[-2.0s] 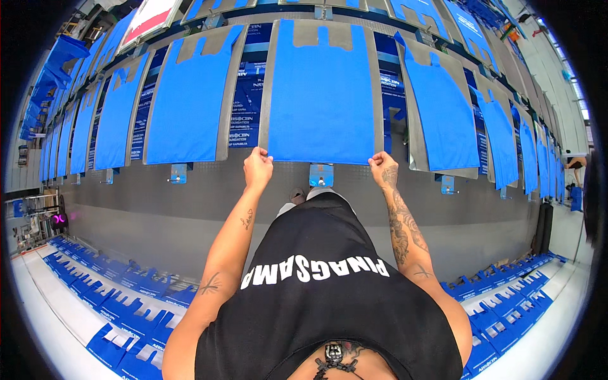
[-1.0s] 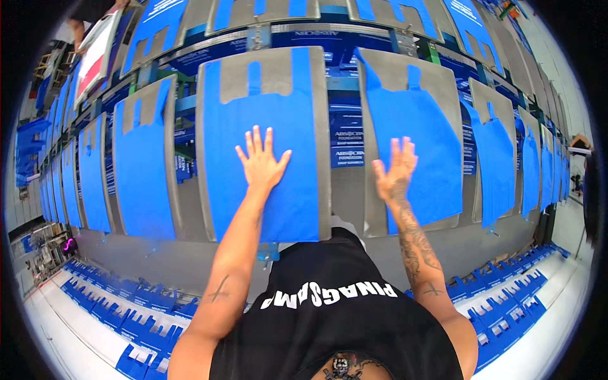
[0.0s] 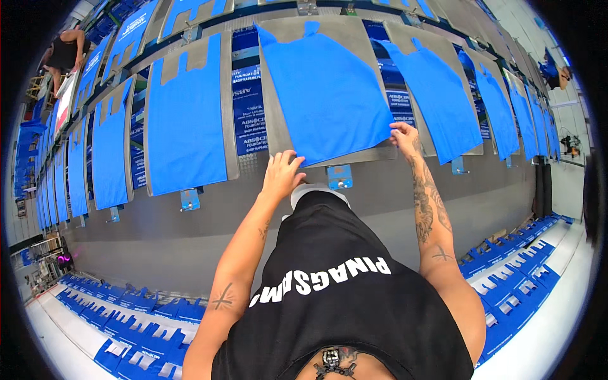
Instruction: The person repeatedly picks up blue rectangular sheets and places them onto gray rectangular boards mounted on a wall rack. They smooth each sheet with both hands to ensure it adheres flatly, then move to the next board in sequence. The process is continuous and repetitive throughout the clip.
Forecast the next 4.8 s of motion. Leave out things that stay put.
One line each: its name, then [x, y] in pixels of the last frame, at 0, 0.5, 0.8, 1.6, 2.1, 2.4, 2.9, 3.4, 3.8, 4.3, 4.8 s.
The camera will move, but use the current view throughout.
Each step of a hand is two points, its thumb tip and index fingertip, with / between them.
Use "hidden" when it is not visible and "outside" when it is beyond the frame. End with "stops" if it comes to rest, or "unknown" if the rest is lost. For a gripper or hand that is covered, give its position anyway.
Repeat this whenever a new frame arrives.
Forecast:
blue fabric bag: [325, 100] [321, 87] [327, 49] outside [317, 60] [320, 82] [322, 93] [323, 99] [324, 101] [323, 96] [327, 104]
left hand: [303, 175]/[303, 160] [317, 149]/[306, 133] [285, 68]/[286, 59] outside [275, 110]/[269, 108] [280, 140]/[277, 139] [278, 156]/[272, 155] [282, 165]/[275, 163] [290, 160]/[278, 149] [313, 133]/[293, 111] unknown
right hand: [390, 131]/[389, 124] [400, 96]/[397, 92] [398, 37]/[395, 36] outside [377, 101]/[378, 97] [378, 128]/[378, 126] [378, 140]/[382, 139] [380, 151]/[384, 150] [372, 148]/[378, 135] [342, 127]/[350, 96] [328, 86]/[335, 61]

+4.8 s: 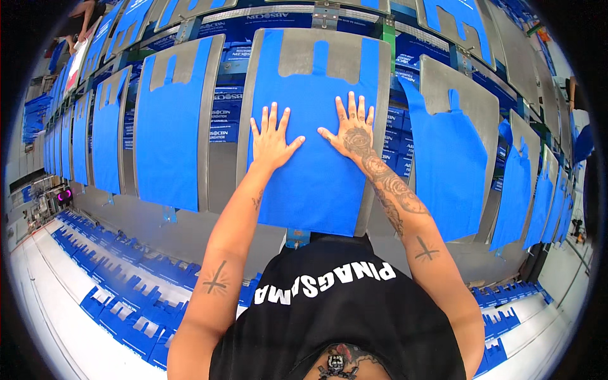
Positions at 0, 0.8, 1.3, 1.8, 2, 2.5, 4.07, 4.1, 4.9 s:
blue fabric bag: [312, 152] [324, 153] stops
blue fabric bag: [448, 171] [448, 171] [442, 172] [454, 152] [475, 79] [525, 70] [445, 167] [445, 169] [448, 174]
right hand: [321, 129]/[339, 97] [384, 239]/[389, 223] [451, 238]/[458, 219] [507, 170]/[507, 164] [549, 108]/[544, 108] [574, 151]/[574, 144] [461, 221]/[464, 222] [461, 222]/[464, 222] [449, 212]/[466, 192]

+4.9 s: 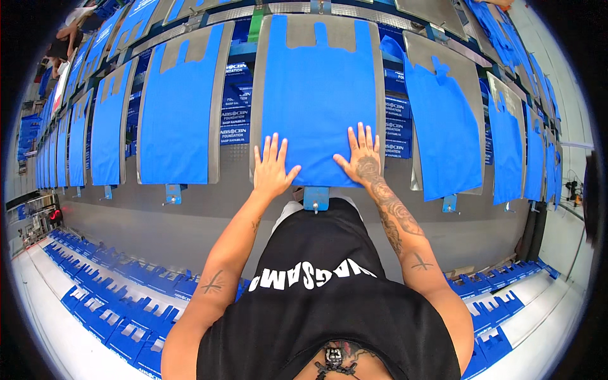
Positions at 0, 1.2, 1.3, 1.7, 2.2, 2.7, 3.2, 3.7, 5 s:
blue fabric bag: [447, 133] [447, 133] [447, 133] [447, 133] [447, 133] [435, 133] [458, 79] [492, 11] [444, 115]
left hand: [299, 165]/[285, 139] [307, 73]/[287, 51] [309, 108]/[290, 83] [290, 173]/[265, 153] [350, 163]/[337, 141] [413, 193]/[418, 188] [450, 48]/[440, 39] unknown
right hand: [336, 156]/[352, 127] [333, 74]/[348, 48] [332, 111]/[344, 79] [334, 178]/[341, 142] [438, 166]/[448, 148] [460, 192]/[463, 171] [507, 88]/[506, 84] unknown

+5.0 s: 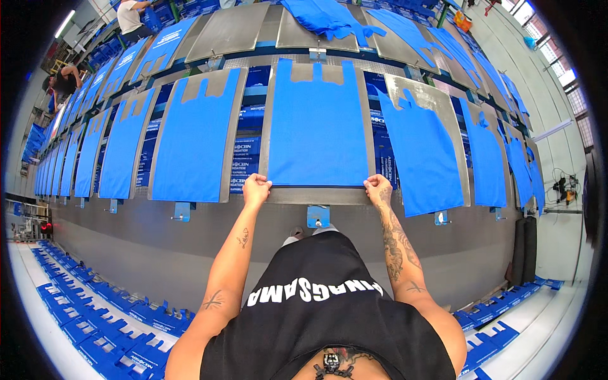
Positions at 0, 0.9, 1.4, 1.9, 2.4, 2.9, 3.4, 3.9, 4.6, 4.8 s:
blue fabric bag: [317, 131] [314, 146] [314, 148] [315, 144] [318, 152] [317, 145] stops
blue fabric bag: [425, 157] [425, 157] [425, 157] [425, 157] [425, 157] [425, 157] [425, 157] [426, 153] [436, 52] [458, 52]
left hand: [270, 183]/[266, 180] [267, 200]/[262, 199] [275, 199]/[266, 189] [302, 185]/[287, 163] [306, 137]/[287, 117] [295, 201]/[275, 181] [350, 217]/[354, 207] [404, 205]/[407, 200] [426, 7]/[423, 2] [448, 25]/[443, 18]
right hand: [365, 180]/[368, 180] [363, 198]/[367, 199] [357, 194]/[366, 185] [329, 182]/[341, 155] [327, 135]/[339, 110] [324, 205]/[326, 174] [389, 209]/[395, 192] [448, 210]/[446, 191] [493, 61]/[491, 53] [505, 77]/[503, 71]

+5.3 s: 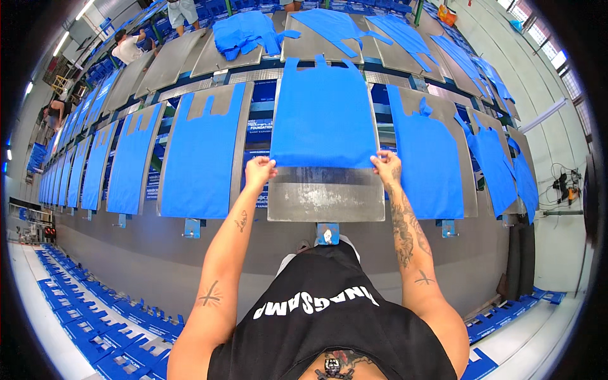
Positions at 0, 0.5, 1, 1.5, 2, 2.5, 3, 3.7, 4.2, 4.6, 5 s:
blue fabric bag: [321, 116] [323, 154] [324, 162] stops
blue fabric bag: [427, 161] [427, 161] [427, 161] [427, 161] [427, 161] [429, 169] [440, 143] [459, 95] [429, 145] [428, 159] [427, 166]
left hand: [274, 161]/[272, 160] [279, 204]/[275, 201] [278, 213]/[271, 211] [286, 209]/[278, 197] [311, 205]/[299, 184] [389, 221]/[393, 210] [415, 120]/[411, 116] [434, 100]/[428, 96] [401, 184]/[396, 180] [398, 201]/[395, 199] [400, 212]/[395, 210]
right hand: [371, 157]/[376, 153] [370, 199]/[373, 198] [370, 211]/[375, 211] [362, 208]/[370, 198] [340, 209]/[352, 184] [447, 224]/[448, 210] [472, 140]/[470, 145] [493, 124]/[491, 119] [460, 182]/[461, 180] [460, 199]/[459, 198] [459, 207]/[460, 207]

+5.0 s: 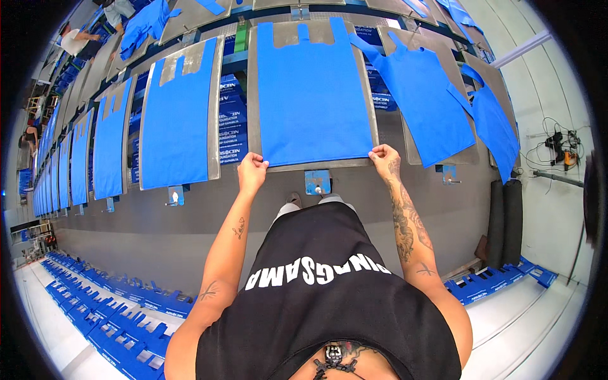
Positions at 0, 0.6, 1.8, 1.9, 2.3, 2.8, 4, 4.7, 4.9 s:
blue fabric bag: [426, 104] [426, 104] [426, 104] [426, 104] [426, 104] [437, 104] outside [435, 62] [432, 88]
left hand: [266, 163]/[260, 161] [266, 166]/[260, 162] [297, 96]/[277, 78] [293, 96]/[273, 78] [401, 175]/[411, 157] [420, 158]/[421, 153] unknown
right hand: [370, 152]/[373, 151] [370, 161]/[374, 162] [321, 94]/[333, 67] [320, 89]/[332, 65] [448, 120]/[452, 116] [481, 108]/[477, 105] [498, 6]/[496, 8] [475, 103]/[474, 99] [465, 133]/[466, 131]

